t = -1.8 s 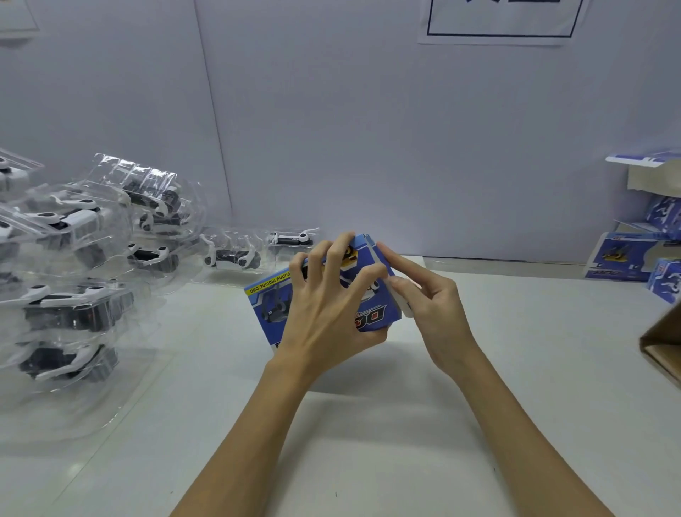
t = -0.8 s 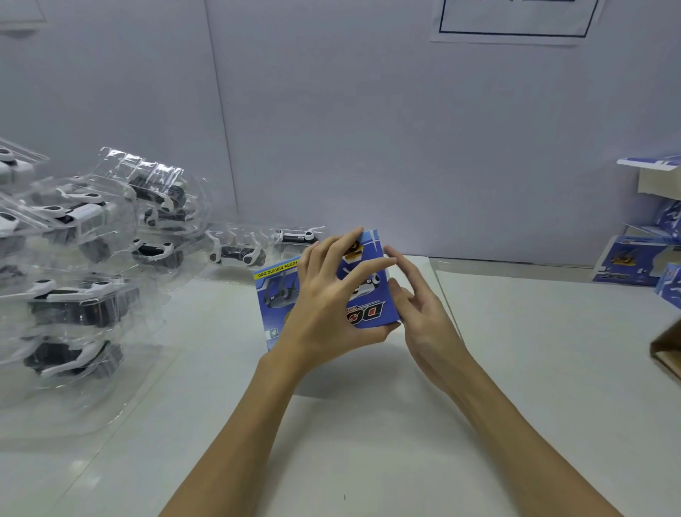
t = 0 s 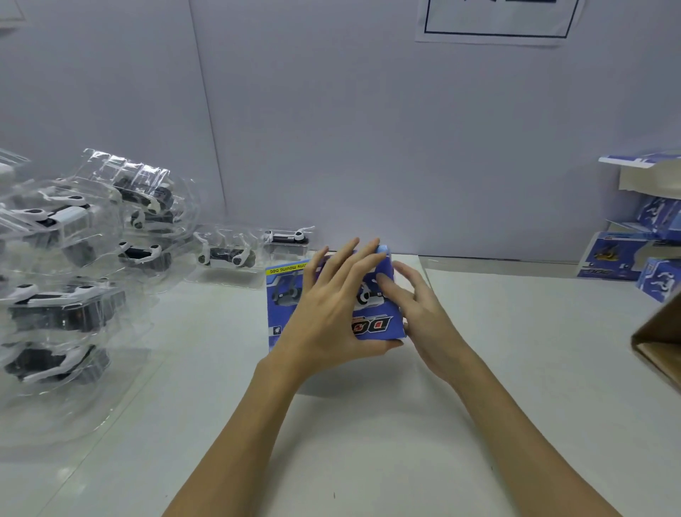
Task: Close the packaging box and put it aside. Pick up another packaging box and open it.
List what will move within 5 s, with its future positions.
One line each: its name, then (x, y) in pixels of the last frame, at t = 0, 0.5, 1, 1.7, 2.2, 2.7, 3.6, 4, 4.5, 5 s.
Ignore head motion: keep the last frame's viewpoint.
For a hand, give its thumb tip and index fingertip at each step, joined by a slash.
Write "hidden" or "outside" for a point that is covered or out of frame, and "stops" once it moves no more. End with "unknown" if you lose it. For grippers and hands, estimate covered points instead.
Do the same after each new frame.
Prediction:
blue DOG toy box: (335, 302) (354, 287) (352, 292) (351, 272) (361, 283) (532, 182) hidden hidden hidden hidden
blue DOG toy box: (624, 256) (624, 256) (624, 256) (624, 256) (624, 256) (624, 256) (624, 256) (635, 247) (572, 238) (358, 231)
left hand: (402, 333)/(381, 253) (344, 278)/(303, 254) (296, 244)/(313, 277) (309, 254)/(317, 257) (315, 270)/(321, 261) (277, 261)/(310, 276) (368, 317)/(355, 317) (365, 320)/(354, 327) (364, 323)/(350, 331) (372, 319)/(327, 269)
right hand: (383, 278)/(383, 266) (418, 275)/(409, 264) (416, 259)/(374, 284) (402, 270)/(387, 281) (404, 283)/(403, 290) (558, 219)/(525, 231) (557, 273)/(567, 247) (566, 271)/(584, 255) (494, 278)/(502, 259) (365, 281)/(367, 267)

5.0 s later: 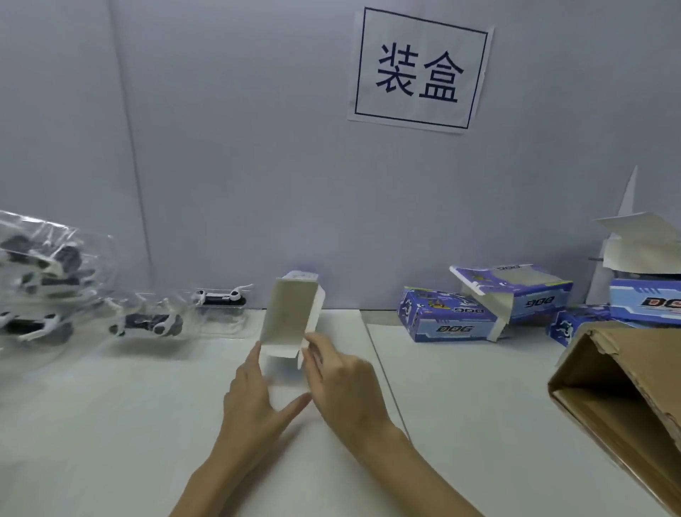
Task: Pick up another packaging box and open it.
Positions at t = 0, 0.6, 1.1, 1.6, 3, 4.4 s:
blue DOG toy box: (293, 316) (304, 331) (292, 377) (299, 387) (308, 408) (283, 432)
left hand: (313, 391)/(264, 337) (284, 345)/(270, 320) (289, 330)/(267, 302) (288, 336)/(293, 321) (274, 333)/(273, 324) (278, 331)/(265, 287)
right hand: (305, 353)/(306, 337) (383, 316)/(383, 305) (371, 323)/(366, 305) (359, 331)/(350, 317) (362, 342)/(360, 314) (329, 351)/(338, 328)

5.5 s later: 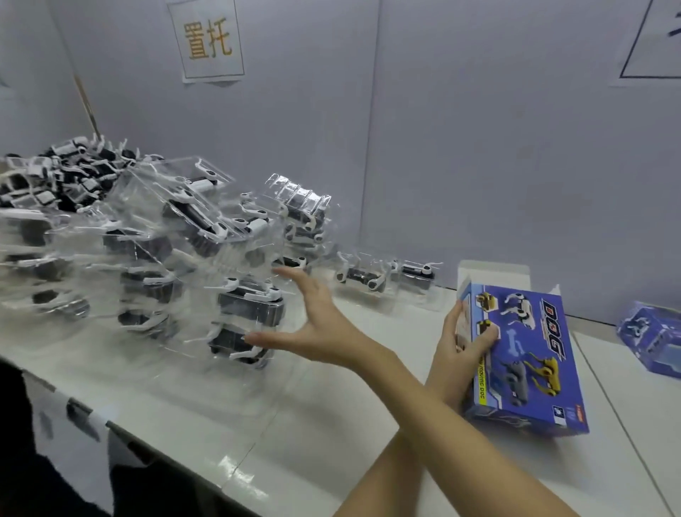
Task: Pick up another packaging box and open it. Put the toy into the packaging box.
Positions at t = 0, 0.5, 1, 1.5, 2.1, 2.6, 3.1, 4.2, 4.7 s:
blue DOG toy box: hidden hidden (517, 359) (443, 300) (450, 317) (503, 340) (547, 353) (559, 375) (561, 353)
robot dog toy in clear tray: (251, 302) (333, 288) (514, 260) (566, 297) (560, 334) (564, 342) hidden hidden hidden
right hand: (243, 344)/(263, 275) (335, 311)/(346, 284) (528, 299)/(542, 263) (586, 338)/(609, 310) (585, 365)/(602, 310) (629, 332)/(652, 304) (613, 325)/(637, 293) (601, 325)/(600, 312) (612, 325)/(622, 315)

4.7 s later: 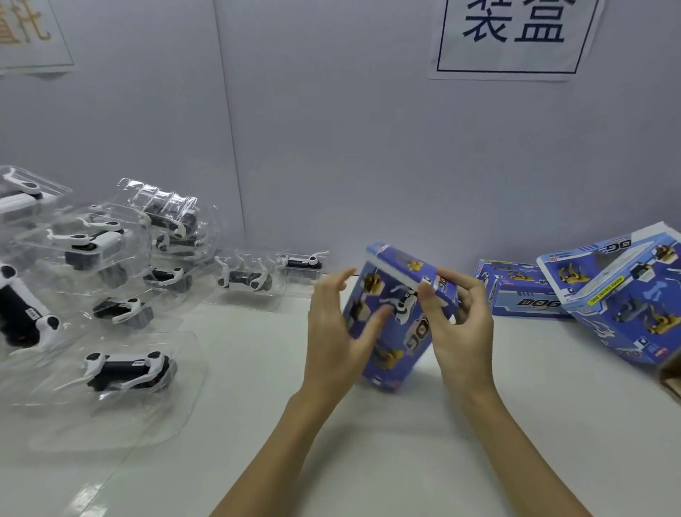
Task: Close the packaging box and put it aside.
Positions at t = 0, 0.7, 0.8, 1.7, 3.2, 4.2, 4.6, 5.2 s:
blue DOG toy box: (396, 318) (355, 323) (355, 324) (355, 326) (352, 312) (354, 329) (348, 331) (344, 330)
left hand: (390, 306)/(352, 266) (401, 367)/(376, 270) (401, 367)/(377, 270) (402, 364)/(385, 274) (407, 337)/(397, 283) (433, 360)/(417, 321) (427, 347)/(409, 319) (428, 345)/(417, 280)
right hand: (425, 285)/(438, 275) (407, 298)/(410, 258) (409, 299)/(409, 258) (409, 300)/(407, 259) (416, 300)/(400, 268) (411, 322)/(404, 284) (405, 320)/(398, 287) (402, 313)/(393, 282)

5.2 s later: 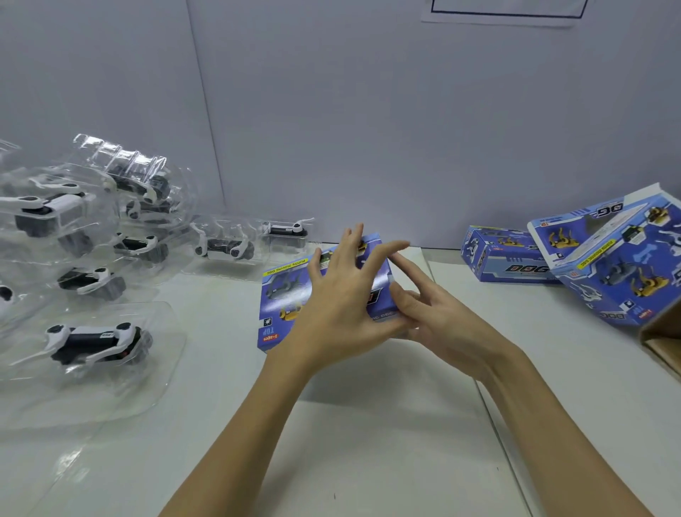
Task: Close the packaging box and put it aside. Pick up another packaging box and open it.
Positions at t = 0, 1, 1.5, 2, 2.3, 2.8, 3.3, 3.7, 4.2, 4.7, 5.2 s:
blue DOG toy box: (328, 296) (335, 303) (354, 281) (378, 265) (356, 265) (360, 286) outside hidden hidden hidden hidden
blue DOG toy box: (625, 261) (625, 261) (625, 261) (625, 261) (625, 261) (625, 261) (625, 261) (660, 258) (612, 275) (584, 265) (407, 250)
left hand: (416, 310)/(406, 242) (422, 329)/(404, 256) (322, 247)/(307, 259) (344, 259)/(336, 243) (322, 262)/(326, 257) (293, 241)/(328, 254) (278, 253)/(317, 273) (291, 256)/(328, 278) (294, 256)/(332, 280) (298, 254)/(336, 277) (368, 284)/(334, 228)
right hand: (389, 277)/(380, 245) (386, 270)/(377, 263) (422, 269)/(403, 274) (460, 254)/(409, 271) (409, 270)/(396, 265) (409, 290)/(417, 252) outside/(644, 223) (537, 267)/(589, 228) (447, 270)/(481, 231) (563, 229)/(614, 208) (404, 246)/(415, 240)

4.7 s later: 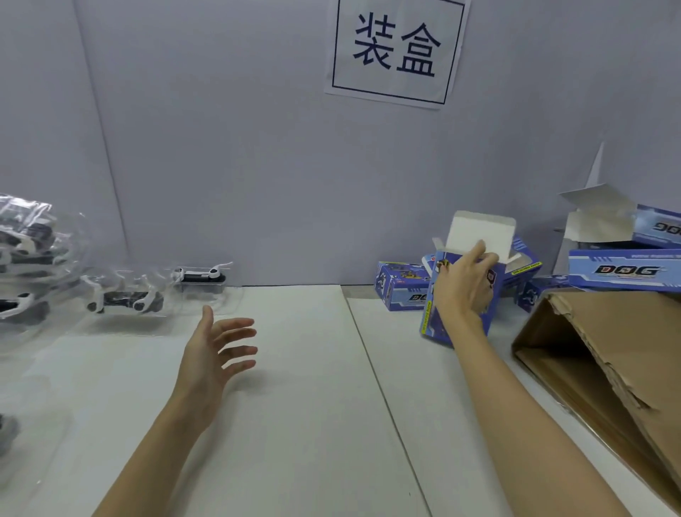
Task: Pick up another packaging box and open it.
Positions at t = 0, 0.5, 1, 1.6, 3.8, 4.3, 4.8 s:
blue DOG toy box: (464, 296) (318, 297) (284, 335) (296, 353) hidden hidden (207, 343)
robot dog toy in clear tray: outside outside outside outside outside outside (284, 256)
left hand: (211, 306)/(254, 326) (283, 332)/(249, 279) (269, 308)/(240, 265) (278, 311)/(269, 289) unknown
right hand: (447, 266)/(480, 249) (317, 292)/(326, 285) (306, 300)/(337, 255) (321, 296)/(314, 283) outside outside (277, 297)/(287, 296)

